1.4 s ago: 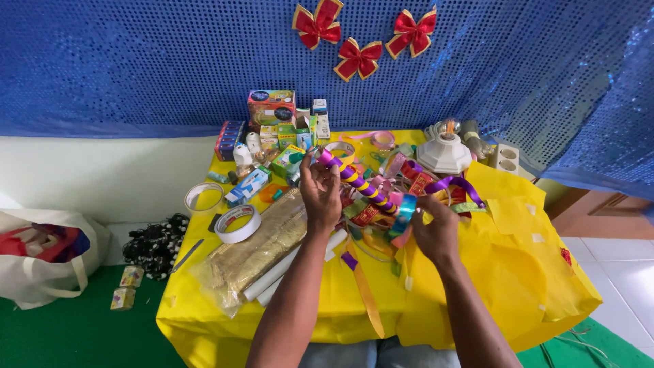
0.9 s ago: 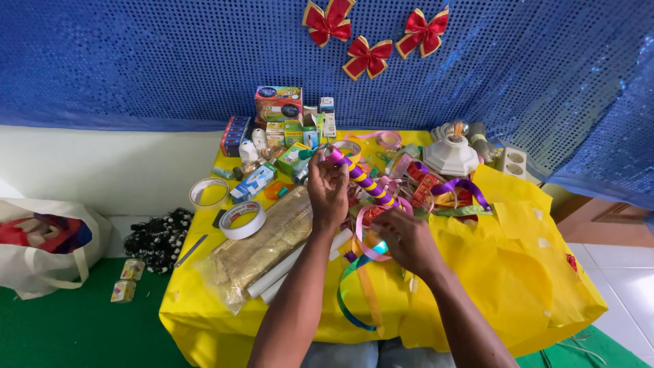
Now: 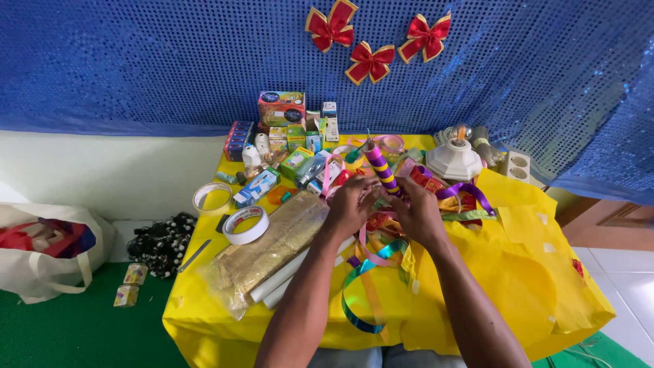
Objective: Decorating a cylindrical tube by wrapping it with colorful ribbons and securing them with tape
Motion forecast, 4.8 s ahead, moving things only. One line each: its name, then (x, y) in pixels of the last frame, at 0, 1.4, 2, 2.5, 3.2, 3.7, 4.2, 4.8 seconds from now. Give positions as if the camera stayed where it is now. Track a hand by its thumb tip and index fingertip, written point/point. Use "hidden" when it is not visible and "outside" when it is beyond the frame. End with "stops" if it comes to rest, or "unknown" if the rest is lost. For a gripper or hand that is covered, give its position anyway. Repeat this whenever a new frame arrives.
purple and yellow striped tube: (383, 172) (397, 170) (397, 168) (393, 173) (377, 186) (376, 190) (375, 190) (362, 183)
left hand: (381, 190)/(380, 180) (349, 175)/(352, 176) (353, 175)/(354, 176) (367, 181)/(368, 172) (379, 189)/(380, 175) (372, 190)/(374, 174) (368, 185)/(371, 176) (353, 177)/(362, 182)
right hand: (386, 198)/(387, 182) (396, 198)/(395, 185) (396, 196)/(396, 185) (393, 198)/(395, 188) (386, 209)/(392, 191) (384, 212)/(393, 196) (384, 212)/(392, 197) (385, 206)/(387, 196)

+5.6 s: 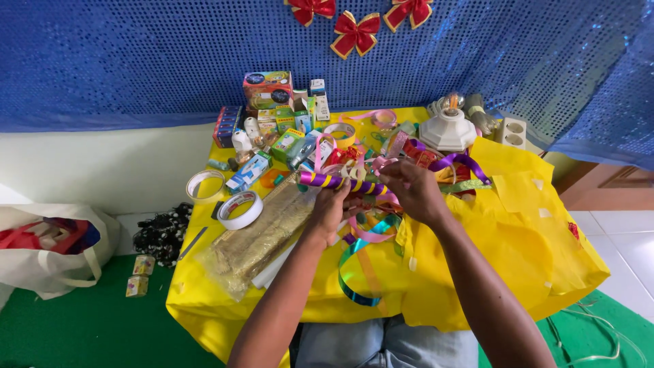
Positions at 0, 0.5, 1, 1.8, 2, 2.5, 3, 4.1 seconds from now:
purple and yellow striped tube: (345, 184) (344, 192) (343, 191) (343, 195) (343, 195) (343, 194) (343, 195) (341, 207)
pale yellow tape roll: (206, 186) (206, 186) (206, 186) (206, 186) (206, 186) (206, 186) (205, 182) (384, 168)
left hand: (352, 176)/(354, 184) (348, 190)/(348, 190) (355, 217)/(358, 204) (271, 170)/(262, 159) (266, 180)/(259, 172) (265, 181)/(259, 170) (215, 193)/(216, 187) (370, 183)/(370, 173)
right hand: (382, 179)/(380, 172) (384, 198)/(382, 189) stops

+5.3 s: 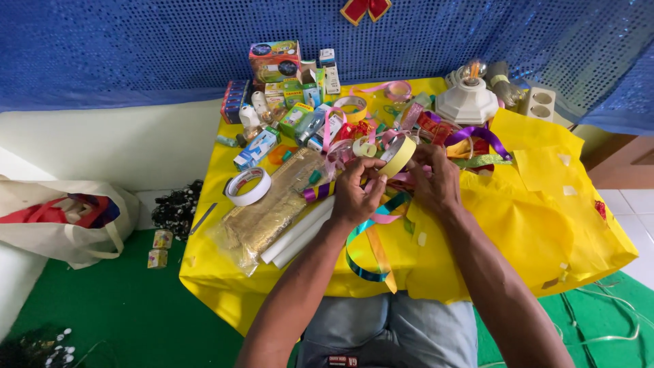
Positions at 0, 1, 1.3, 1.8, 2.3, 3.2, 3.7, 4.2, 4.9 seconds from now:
pale yellow tape roll: (398, 156) (408, 169) (408, 166) (390, 155) (396, 155) (402, 163) (392, 164) (393, 164) (398, 173)
left hand: (382, 177)/(383, 166) (391, 187)/(394, 172) (394, 183)/(394, 170) (366, 160)/(363, 143) (388, 172)/(373, 137) (378, 167)/(388, 148) (374, 164)/(370, 153) (367, 162)/(369, 147) (391, 185)/(390, 169)
right hand: (410, 160)/(416, 151) (427, 159)/(422, 159) (421, 156)/(421, 162) (420, 155)/(409, 149) (406, 176)/(420, 142) (417, 164)/(419, 156) (401, 178)/(412, 159) (406, 168)/(411, 154) (412, 162)/(409, 151)

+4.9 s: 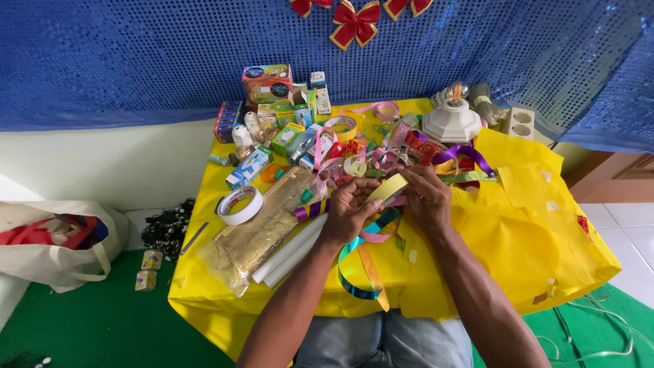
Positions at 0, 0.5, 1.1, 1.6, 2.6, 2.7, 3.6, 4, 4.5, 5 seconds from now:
pale yellow tape roll: (387, 191) (385, 192) (382, 194) (380, 193) (386, 171) stops
left hand: (382, 202)/(380, 187) (380, 202)/(377, 189) (379, 203)/(376, 190) (379, 198)/(375, 186) (377, 189)/(371, 178) (378, 189)/(371, 178) (364, 183)/(363, 183) (364, 184)/(364, 183) (374, 186)/(368, 180) (375, 188)/(371, 185)
right hand: (401, 179)/(398, 169) (398, 183)/(395, 171) (396, 188)/(393, 175) (393, 188)/(391, 176) (385, 192)/(395, 187) (384, 192)/(394, 188) (378, 200)/(389, 195) (379, 200)/(390, 194) (384, 197)/(393, 196) (383, 195)/(388, 198)

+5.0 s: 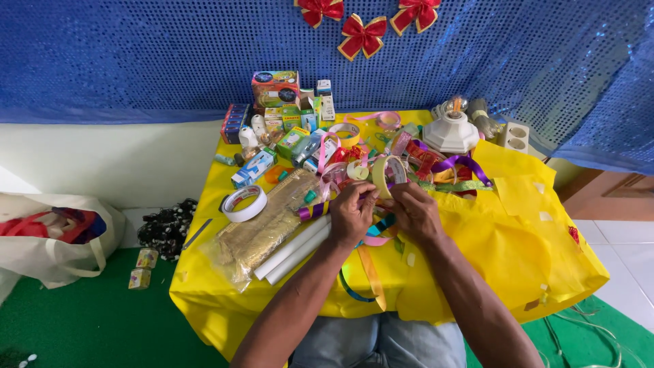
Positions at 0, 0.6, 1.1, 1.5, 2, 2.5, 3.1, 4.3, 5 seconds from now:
pale yellow tape roll: (388, 177) (389, 176) (387, 176) (386, 179) (386, 177) (385, 175) (383, 173) (399, 168) (387, 173)
right hand: (385, 197)/(389, 201) (386, 195)/(390, 198) (387, 196)/(390, 198) (387, 198)/(390, 200) (383, 198)/(385, 199) (385, 193)/(387, 195) (386, 196)/(386, 198) (398, 185)/(400, 189) (386, 195)/(387, 195)

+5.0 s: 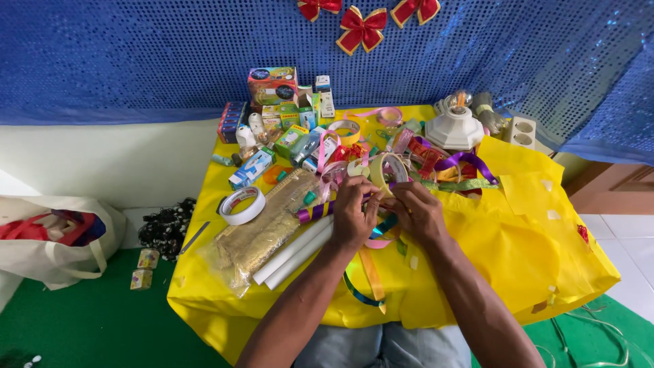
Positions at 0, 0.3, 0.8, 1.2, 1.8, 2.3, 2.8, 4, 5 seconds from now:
pale yellow tape roll: (388, 174) (386, 176) (390, 173) (379, 177) (349, 171) (348, 171) (347, 173) (355, 183) (347, 178)
pink satin ribbon: (375, 243) (375, 243) (375, 243) (375, 243) (375, 243) (375, 243) (375, 243) (375, 243) (347, 224)
yellow fabric sheet: (499, 240) (499, 240) (499, 240) (499, 240) (495, 248) (495, 245) (495, 243) (498, 223) (497, 229)
left hand: (383, 190)/(376, 189) (377, 189)/(377, 192) (384, 194)/(374, 186) (391, 197)/(380, 195) (359, 185)/(360, 182) (349, 182)/(353, 176) (352, 185)/(352, 173) (368, 191)/(365, 185) (356, 185)/(355, 175)
right hand: (387, 196)/(389, 196) (387, 195)/(390, 197) (394, 192)/(395, 194) (390, 194)/(387, 193) (413, 145)/(401, 152) (406, 225)/(402, 221) (403, 306)/(403, 278) (464, 151)/(460, 150) (367, 238)/(364, 233)

